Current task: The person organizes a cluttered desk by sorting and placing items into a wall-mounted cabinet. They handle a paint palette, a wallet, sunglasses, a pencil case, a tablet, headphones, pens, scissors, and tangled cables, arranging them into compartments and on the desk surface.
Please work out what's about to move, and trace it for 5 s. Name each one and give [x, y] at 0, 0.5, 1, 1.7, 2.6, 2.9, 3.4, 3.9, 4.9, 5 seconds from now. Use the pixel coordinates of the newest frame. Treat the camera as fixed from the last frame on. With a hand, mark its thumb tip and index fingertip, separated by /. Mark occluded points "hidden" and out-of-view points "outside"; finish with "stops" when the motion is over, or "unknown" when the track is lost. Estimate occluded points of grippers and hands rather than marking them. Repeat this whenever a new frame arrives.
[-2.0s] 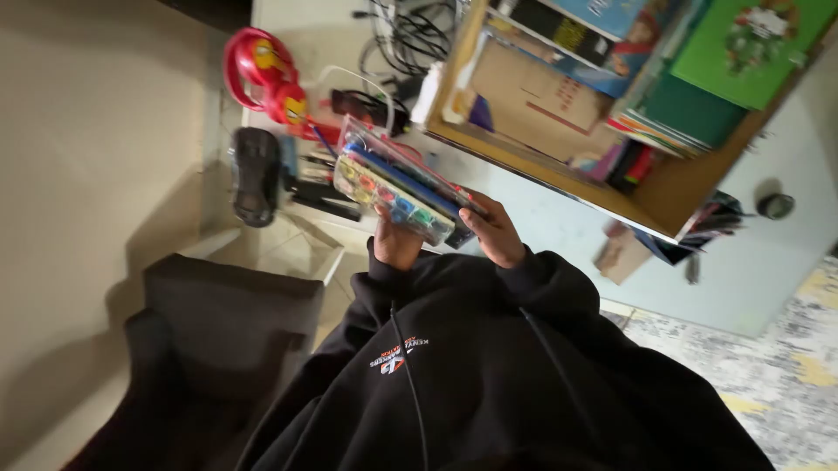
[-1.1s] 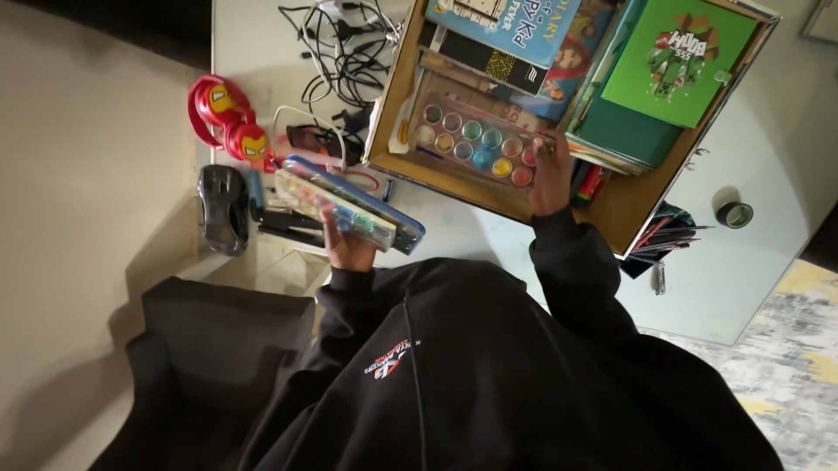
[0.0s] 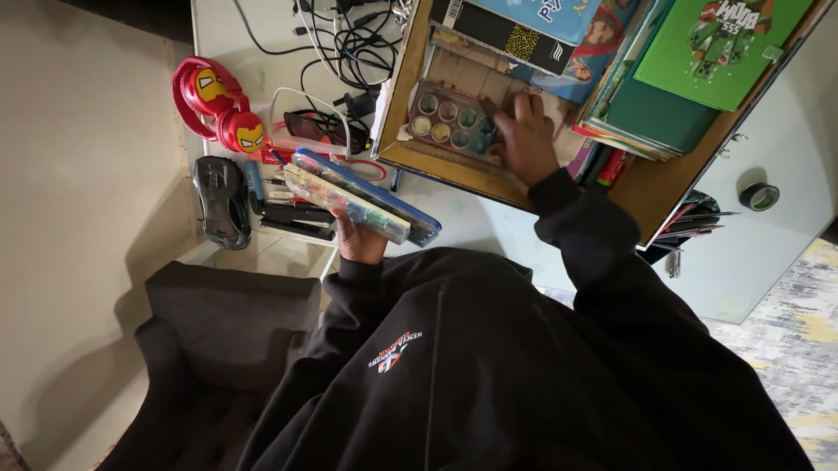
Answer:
blue-edged watercolor palette: [369, 194] [421, 169] [377, 180] [439, 158] [485, 122] [485, 119] hidden hidden hidden hidden
clear watercolor palette: [347, 205] [401, 189] [357, 197] [419, 184] [393, 183] [433, 171] [501, 133] [479, 125] [472, 132] [472, 132]
left hand: [326, 203]/[358, 180] [386, 181]/[402, 177] [342, 198]/[364, 185] [404, 187]/[416, 171] [374, 186]/[385, 161] [414, 174]/[425, 168] [446, 150]/[441, 135] [441, 148]/[413, 132] [456, 202]/[463, 182] [438, 211]/[446, 190]
right hand: [491, 156]/[486, 102] [519, 171]/[471, 160] [461, 166]/[473, 148] [484, 145]/[462, 114] [489, 148]/[497, 105] [493, 146]/[494, 121] [547, 143]/[565, 116] [486, 168]/[498, 110] [503, 144]/[511, 121] [514, 162]/[514, 142]

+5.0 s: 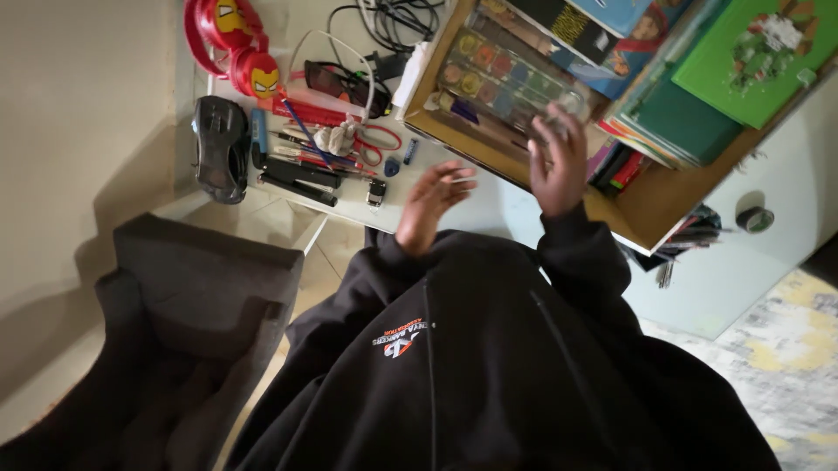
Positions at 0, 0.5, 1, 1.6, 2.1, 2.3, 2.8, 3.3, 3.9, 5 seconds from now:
clear watercolor palette: [511, 80] [511, 80] [511, 80] [511, 80] [511, 80] [511, 80] [511, 80] [511, 80] [511, 80] [481, 90]
black stapler: [300, 181] [300, 181] [300, 181] [303, 208] [317, 223] [365, 231] [471, 226] [498, 187] [467, 170] [407, 91]
left hand: [447, 181]/[457, 162] [323, 223]/[322, 208] [281, 221]/[252, 195] [294, 218]/[298, 193] [299, 211]/[298, 198] [338, 216]/[340, 209] [254, 207]/[243, 206] [470, 192]/[482, 167] [429, 181]/[438, 129] [363, 94]/[364, 68]
right hand: [532, 139]/[535, 118] [446, 220]/[438, 210] [322, 236]/[314, 219] [309, 226]/[291, 201] [331, 251]/[345, 211] [379, 246]/[393, 221] [477, 247]/[491, 227] [514, 203]/[504, 199] [475, 186]/[497, 170] [476, 132]/[475, 72]

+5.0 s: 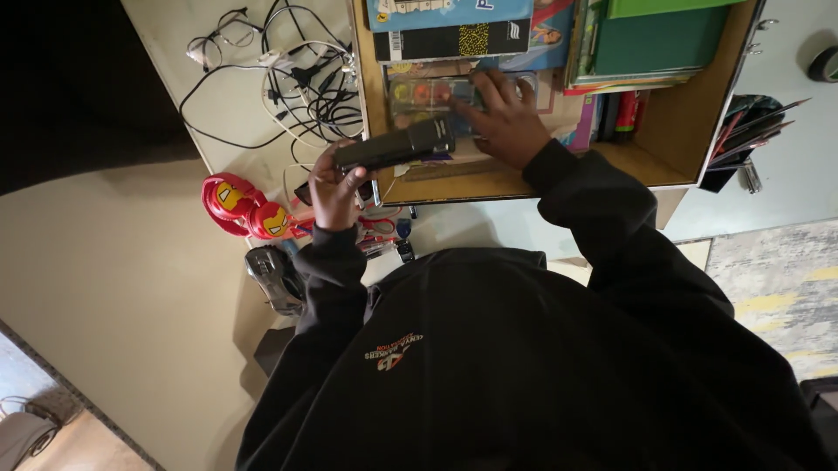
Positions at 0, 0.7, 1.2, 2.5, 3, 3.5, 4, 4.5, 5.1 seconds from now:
clear watercolor palette: [461, 101] [510, 77] stops
black stapler: [395, 147] [465, 153] [458, 149] [504, 117] stops
black sunglasses: [344, 190] [344, 190] [344, 190] [344, 190] [344, 190] [344, 190] [361, 184] [339, 199] [328, 215]
left hand: [362, 172]/[354, 146] [437, 172]/[431, 151] [416, 152]/[422, 149] [441, 204]/[433, 176] [447, 273]/[448, 253] [426, 249]/[421, 236] [355, 180]/[355, 159] [333, 188]/[327, 184] [292, 206]/[294, 201]
right hand: [476, 138]/[447, 93] [497, 167]/[489, 138] [491, 162]/[485, 136] [512, 173]/[517, 150] [523, 265]/[522, 251] [494, 252]/[486, 241] [381, 190]/[363, 177] [370, 190]/[360, 180] [368, 190]/[366, 159]

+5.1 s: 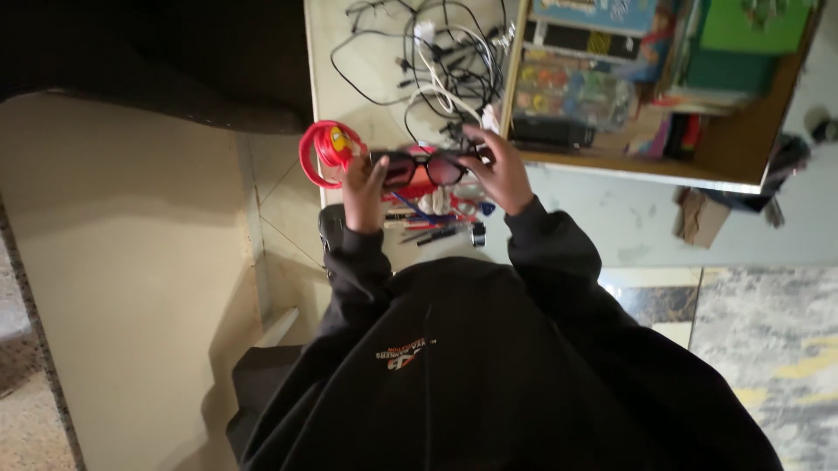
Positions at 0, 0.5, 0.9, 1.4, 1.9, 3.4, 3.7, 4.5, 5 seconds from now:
black sunglasses: [424, 167] [342, 174] [330, 174] [380, 172] [512, 115] [599, 16] [612, 14] [595, 24] [594, 18]
thin-framed clear eyeglasses: outside outside [376, 11] [463, 33] [704, 105] [652, 28] [649, 21] [621, 17] [607, 14]
left hand: [383, 157]/[380, 155] [301, 179]/[302, 173] [282, 178]/[285, 171] [330, 160]/[335, 153] [492, 75]/[504, 70] [639, 20]/outside [641, 31]/outside [610, 55]/[604, 34] [612, 29]/[613, 7]
right hand: [459, 156]/[466, 127] [397, 71]/[390, 55] [400, 14]/outside [459, 46]/[472, 49] [696, 131]/[690, 130] [653, 20]/[672, 13] [659, 12]/[670, 5] outside [644, 1]/outside

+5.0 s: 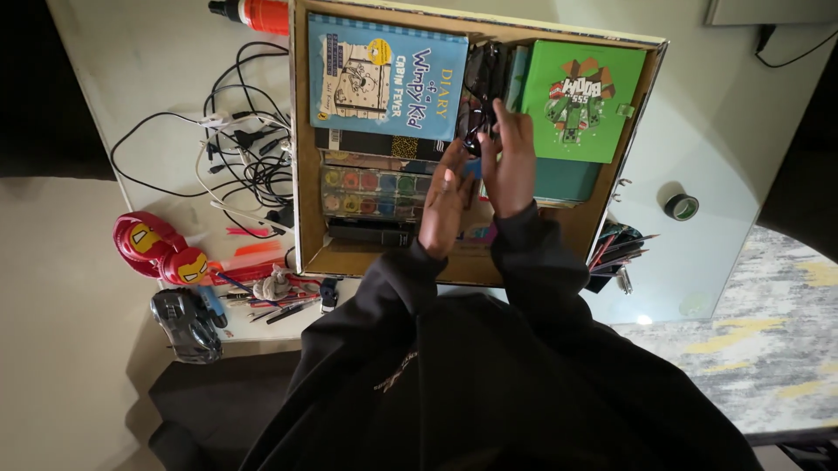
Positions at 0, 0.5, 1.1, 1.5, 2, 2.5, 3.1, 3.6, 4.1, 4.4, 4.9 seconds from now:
black sunglasses: [479, 98] [481, 101] [455, 83] [455, 83] [455, 83] hidden hidden hidden hidden hidden hidden
thin-framed clear eyeglasses: [491, 94] [493, 97] [464, 78] [464, 78] hidden hidden hidden hidden hidden hidden hidden
teal patterned pouch with a bunch of pencils: [618, 247] [618, 247] [618, 247] [618, 247] [618, 247] [677, 260] [662, 253] [660, 290] [619, 303] [576, 312] [557, 327]
red ribbed plastic tool: hidden hidden hidden hidden hidden [687, 296] [687, 296] [687, 296] [687, 296] [687, 296] [664, 308]
left hand: [447, 169]/[454, 139] [456, 168]/[459, 140] [468, 235]/[476, 219] [571, 307]/[577, 299] [605, 321]/[610, 306] [634, 276]/[658, 250] [635, 249]/[651, 236] [632, 285]/[617, 274] [599, 296]/[594, 291] [546, 318]/[543, 287] [527, 324]/[528, 295]
right hand: [483, 132]/[498, 99] [482, 127]/[492, 104] [518, 243]/[510, 237] [605, 311]/[606, 306] [685, 306]/[697, 298] [676, 274]/[713, 231] [638, 256]/[666, 231] [703, 282]/[707, 263] [707, 279]/[716, 269] [645, 274]/[646, 265] [633, 264]/[617, 265]

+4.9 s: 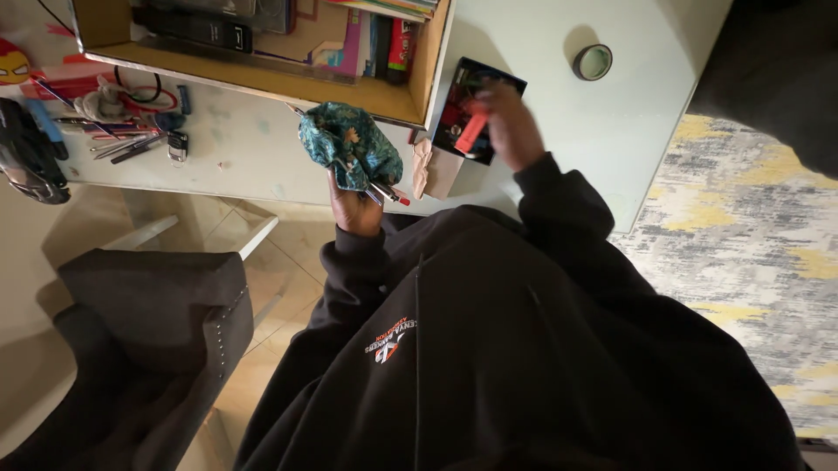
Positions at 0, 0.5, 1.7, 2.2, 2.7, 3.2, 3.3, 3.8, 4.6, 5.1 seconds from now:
teal patterned pouch with a bunch of pencils: [350, 148] [353, 154] [463, 109] [472, 85] [486, 72] [499, 77] stops
small dark blue box: [478, 111] [478, 111] [544, 81] [529, 75] [519, 75] [544, 90] [547, 89] [532, 85] [515, 91] [521, 98]
red ribbed plastic tool: [473, 128] [536, 102] hidden hidden hidden hidden hidden hidden [557, 142] [557, 142]
left hand: [335, 159]/[351, 133] [337, 161]/[359, 143] [466, 112]/[443, 87] [480, 116]/[449, 68] [460, 87]/[467, 70] [461, 92]/[445, 57] [466, 85]/[445, 47] [499, 109]/[499, 65] [443, 77]/[430, 44] [449, 88]/[455, 61]
right hand: [483, 113]/[463, 111] [539, 115]/[540, 105] [546, 134]/[552, 134] [525, 125]/[515, 121] [491, 132]/[477, 114] [567, 104]/[600, 92] [573, 107]/[587, 91] [523, 125]/[560, 91] [512, 123]/[541, 86] [516, 138]/[548, 92]

